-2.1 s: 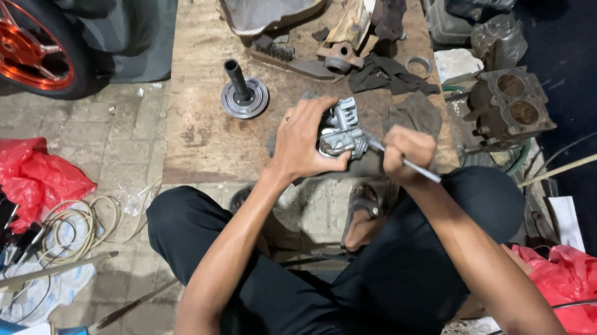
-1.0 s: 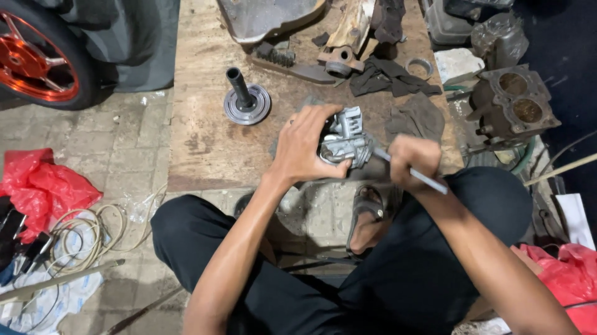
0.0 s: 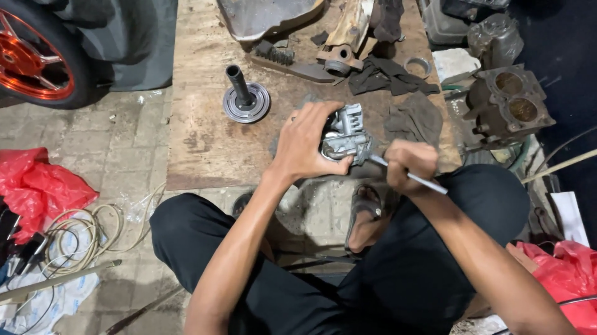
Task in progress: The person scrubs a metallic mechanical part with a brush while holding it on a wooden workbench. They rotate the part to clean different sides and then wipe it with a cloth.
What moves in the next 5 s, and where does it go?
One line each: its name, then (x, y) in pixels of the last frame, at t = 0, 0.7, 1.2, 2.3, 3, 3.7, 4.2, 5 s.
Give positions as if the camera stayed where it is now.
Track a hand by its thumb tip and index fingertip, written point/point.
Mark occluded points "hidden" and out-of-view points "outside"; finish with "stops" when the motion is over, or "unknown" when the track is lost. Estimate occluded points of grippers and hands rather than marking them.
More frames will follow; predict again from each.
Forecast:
thin silver-handled brush: (406, 173) (410, 165) (408, 172) (420, 145) (411, 150) (416, 154) (411, 152) (412, 144)
right hand: (390, 151)/(386, 165) (399, 135)/(393, 159) (394, 146)/(391, 166) (400, 130)/(392, 146) (402, 126)/(393, 150) (404, 134)/(398, 155) (395, 132)/(392, 154) (398, 124)/(391, 145)

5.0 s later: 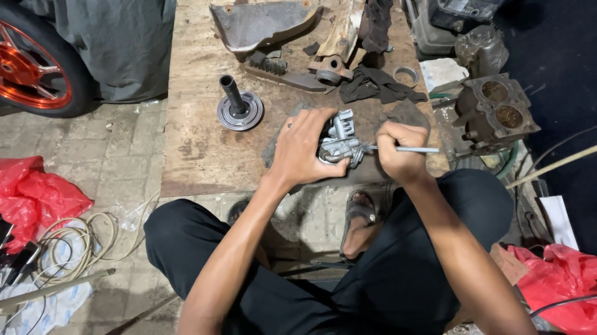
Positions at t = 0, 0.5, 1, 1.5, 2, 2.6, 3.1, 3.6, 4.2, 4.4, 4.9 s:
thin silver-handled brush: (400, 149) (400, 149) (401, 134) (392, 131) (403, 120) (399, 125) (403, 127) (401, 124) (399, 129) (399, 129) (415, 163)
right hand: (387, 130)/(381, 150) (385, 136)/(380, 155) (384, 128)/(378, 145) (372, 132)/(372, 148) (387, 114)/(385, 134) (386, 118)/(380, 138) (385, 123)/(380, 143) (384, 120)/(380, 140) (380, 121)/(377, 141) (378, 123)/(378, 144) (387, 154)/(390, 139)

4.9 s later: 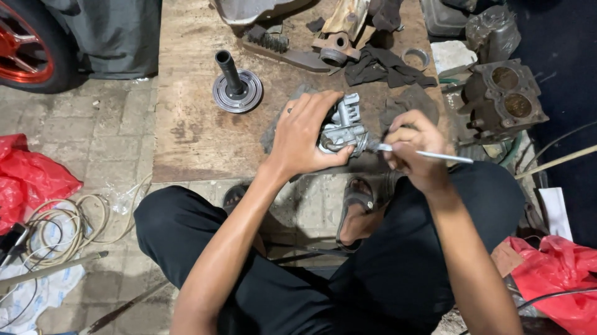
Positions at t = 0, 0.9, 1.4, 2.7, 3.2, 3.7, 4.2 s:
thin silver-handled brush: (420, 154) (416, 144) (402, 149) (407, 149) (408, 152) (418, 144) (409, 147)
right hand: (392, 144)/(395, 128) (397, 128)/(388, 144) (388, 127)/(379, 143) (394, 126)/(385, 145) (390, 130)/(383, 148) (397, 127)/(389, 145) (395, 127)/(383, 143)

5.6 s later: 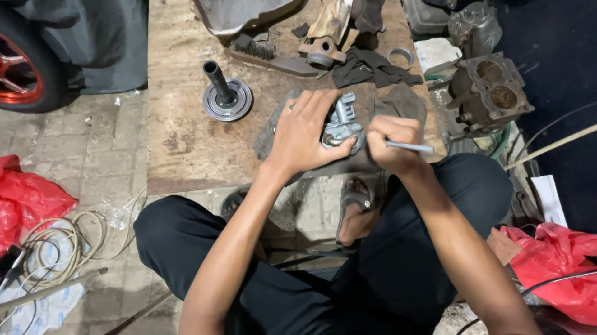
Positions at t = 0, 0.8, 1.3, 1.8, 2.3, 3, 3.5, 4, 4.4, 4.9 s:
thin silver-handled brush: (396, 145) (403, 150) (401, 150) (396, 164) (397, 185) (412, 145) (413, 145) (409, 155) stops
right hand: (377, 125)/(372, 145) (383, 126)/(381, 146) (385, 123)/(377, 140) (375, 133)/(371, 146) (367, 164)/(369, 169) (392, 128)/(386, 139) (394, 127)/(387, 143) (394, 133)/(386, 150) (393, 129)/(387, 151) (394, 136)/(388, 157)

